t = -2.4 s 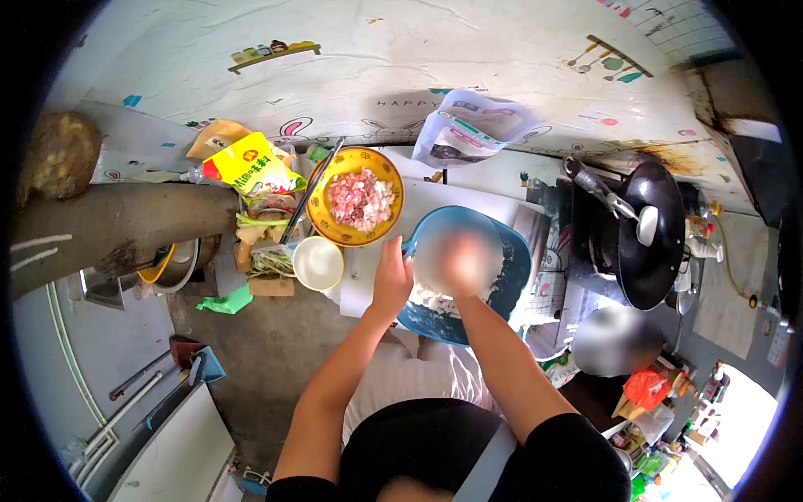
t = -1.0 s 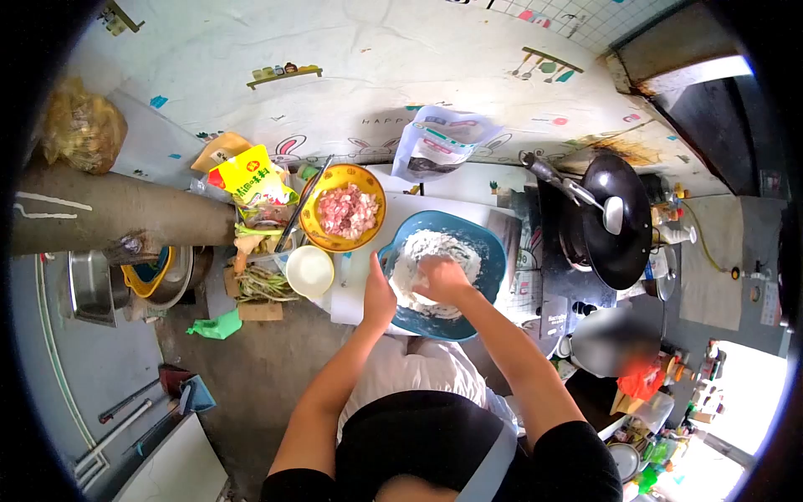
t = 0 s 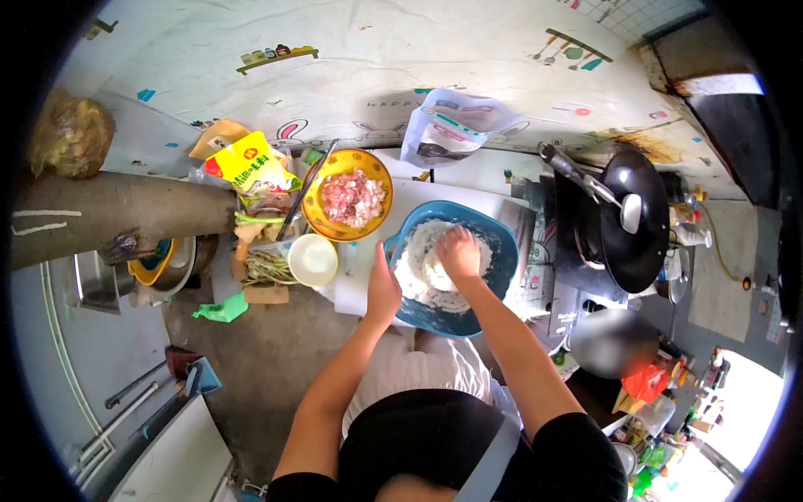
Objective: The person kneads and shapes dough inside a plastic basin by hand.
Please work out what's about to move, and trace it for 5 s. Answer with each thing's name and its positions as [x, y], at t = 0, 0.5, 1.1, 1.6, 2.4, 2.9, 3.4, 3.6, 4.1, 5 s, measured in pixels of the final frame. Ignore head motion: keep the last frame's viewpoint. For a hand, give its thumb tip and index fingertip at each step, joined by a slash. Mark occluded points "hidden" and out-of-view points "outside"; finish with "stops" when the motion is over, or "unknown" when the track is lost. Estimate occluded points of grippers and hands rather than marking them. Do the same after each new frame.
white dough lump: [444, 266] [454, 266] [454, 265] [443, 290] [442, 264] [446, 262] [441, 271] [442, 268] [451, 261] [447, 270]
left hand: [390, 269]/[380, 242] [392, 270]/[381, 242] [392, 269]/[380, 242] [394, 269]/[377, 240] [439, 266]/[438, 261] [445, 290]/[432, 268] [438, 287]/[435, 274] [432, 287]/[432, 272] [445, 288]/[429, 262] [445, 299]/[441, 295]
right hand: [440, 243]/[447, 237] [430, 268]/[430, 262] [422, 257]/[413, 241] [443, 296]/[450, 279] [445, 257]/[458, 250] [458, 234]/[461, 239] [440, 271]/[452, 266] [447, 254]/[456, 251] [461, 234]/[461, 245] [457, 238]/[461, 240]

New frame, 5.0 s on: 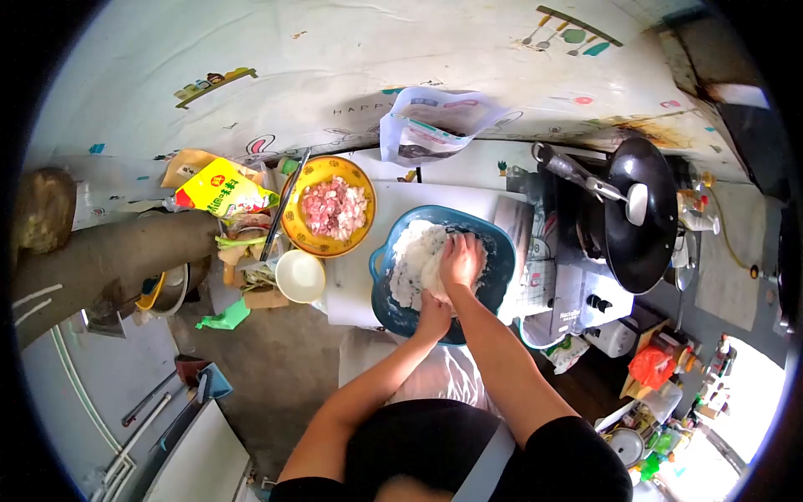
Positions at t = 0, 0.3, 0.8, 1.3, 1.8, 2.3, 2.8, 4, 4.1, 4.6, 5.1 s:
white dough lump: [440, 275] [433, 286] [432, 280] [441, 284] [442, 275] [442, 275] [430, 269] [436, 274] [436, 274] [431, 288] [437, 274]
left hand: [440, 303]/[436, 299] [427, 290]/[420, 288] [421, 282]/[417, 283] [435, 294]/[430, 280] [435, 304]/[428, 286] [439, 299]/[426, 273] [430, 284]/[427, 260] [438, 302]/[422, 285] [440, 303]/[422, 285] [432, 288]/[425, 270] [429, 292]/[418, 266]
right hand: [448, 242]/[454, 243] [440, 265]/[444, 269] [433, 249]/[439, 245] [450, 260]/[455, 264] [442, 254]/[450, 251] [447, 250]/[450, 254] [432, 241]/[438, 236] [440, 240]/[445, 238] [445, 240]/[448, 235] [430, 287]/[437, 287] [441, 249]/[446, 243]

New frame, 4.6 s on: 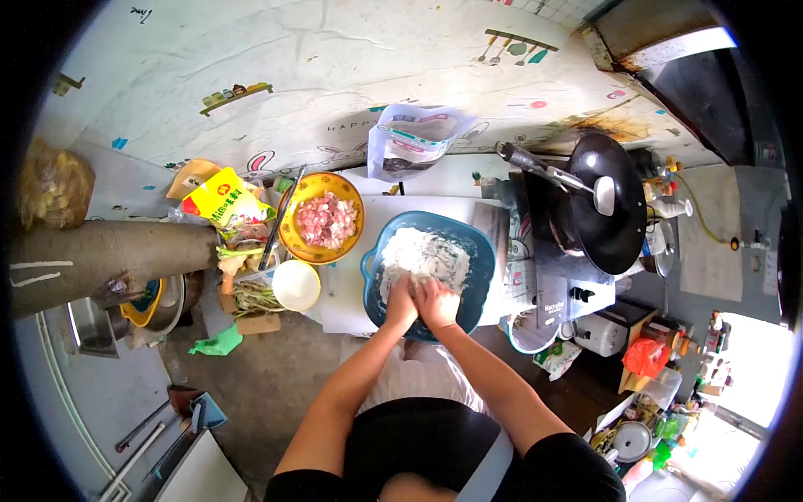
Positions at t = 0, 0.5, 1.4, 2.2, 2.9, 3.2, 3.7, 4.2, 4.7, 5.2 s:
white dough lump: [419, 289] [424, 277] [419, 275] [431, 298] [445, 306] [446, 298] [420, 274] [421, 265] [425, 272] [417, 273]
left hand: [420, 290]/[413, 274] [417, 293]/[406, 270] [416, 287]/[411, 266] [431, 304]/[425, 286] [439, 309]/[443, 299] [437, 308]/[434, 290] [420, 285]/[406, 279] [422, 272]/[407, 267] [419, 292]/[410, 271] [418, 295]/[405, 275]
right hand: [419, 286]/[425, 286] [426, 254]/[430, 248] [417, 257]/[425, 255] [415, 265]/[415, 255] [429, 263]/[425, 261] [443, 259]/[439, 257] [420, 262]/[434, 255] [424, 247]/[429, 244] [426, 247]/[432, 254] [417, 248]/[422, 243]

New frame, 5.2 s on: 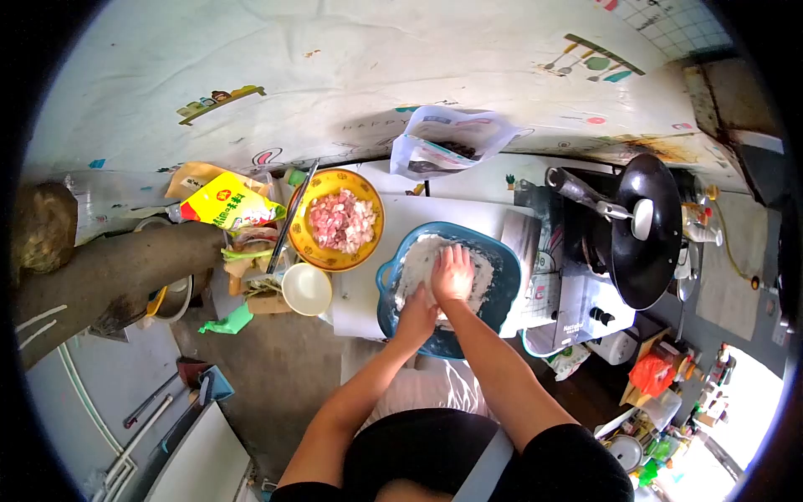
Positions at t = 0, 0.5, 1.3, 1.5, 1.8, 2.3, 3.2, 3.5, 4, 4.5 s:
white dough lump: [437, 285] [449, 288] [445, 285] [449, 283] [440, 302] [450, 285] [439, 289] [449, 286] [454, 296] [442, 288]
right hand: [439, 258]/[446, 252] [461, 252]/[461, 262] [452, 252]/[457, 249] [451, 252]/[455, 257] [443, 295]/[453, 301] [458, 261]/[463, 258] [443, 276]/[450, 271] [446, 262]/[452, 259] [470, 278]/[473, 288] [437, 267]/[441, 263]

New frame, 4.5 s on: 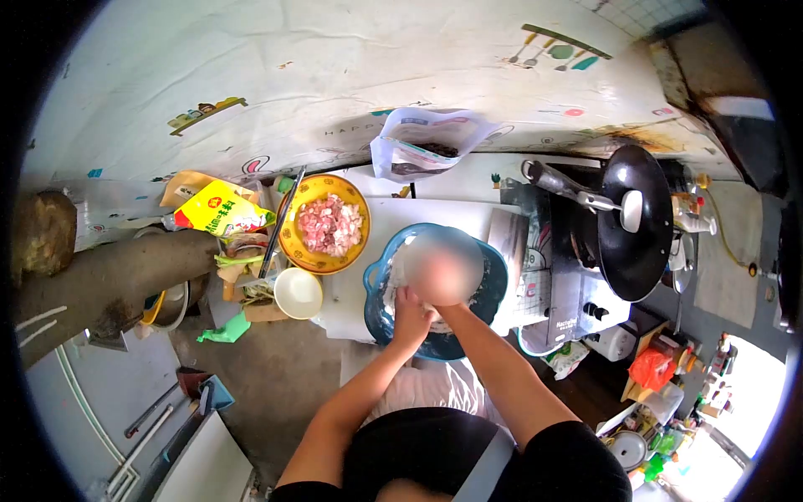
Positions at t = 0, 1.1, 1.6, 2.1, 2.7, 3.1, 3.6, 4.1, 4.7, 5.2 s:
white dough lump: [430, 287] [436, 297] [440, 290] [444, 294] [453, 274] [452, 275] [457, 276] [452, 276] [447, 283] [416, 287]
left hand: [431, 309]/[414, 277] [427, 311]/[425, 287] [434, 317]/[422, 289] [427, 301]/[424, 285] [434, 288]/[425, 285] [432, 285]/[422, 281] [419, 287]/[422, 283] [413, 280]/[416, 285] [425, 289]/[423, 287] [410, 292]/[408, 282]
right hand: [424, 267]/[429, 263] [433, 286]/[439, 281] [439, 264]/[442, 259] [457, 285]/[460, 286] [446, 283]/[450, 282] [442, 271]/[446, 272] [435, 295]/[441, 296] [427, 286]/[436, 288] [461, 260]/[464, 259] [414, 288]/[426, 287]

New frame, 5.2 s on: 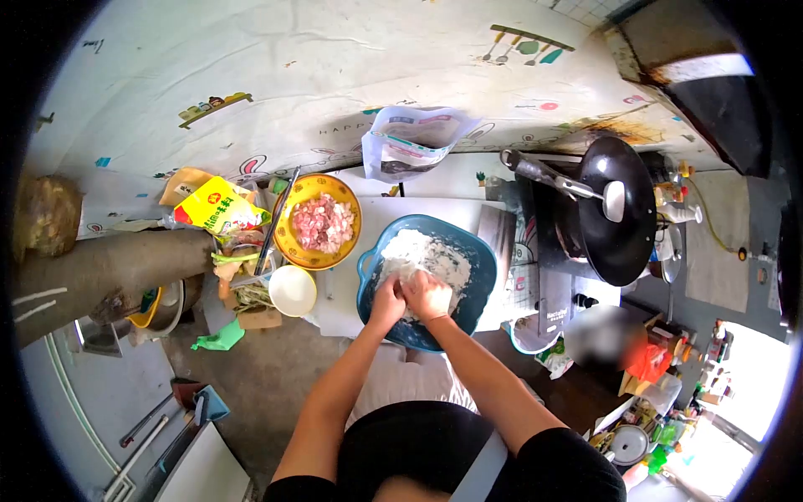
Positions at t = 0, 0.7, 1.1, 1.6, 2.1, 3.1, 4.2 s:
white dough lump: [406, 281] [418, 268] [424, 289] [425, 269] [429, 270] [427, 270] [418, 275]
left hand: [401, 286]/[399, 277] [420, 290]/[412, 268] [420, 293]/[420, 275] [415, 278]/[409, 253] [432, 289]/[430, 287] [420, 289]/[415, 267] [416, 283]/[415, 266]
right hand: [405, 282]/[417, 281] [416, 249]/[421, 246] [428, 277]/[441, 282] [419, 256]/[420, 247] [415, 249]/[419, 251] [426, 254]/[425, 245] [418, 265]/[421, 261]

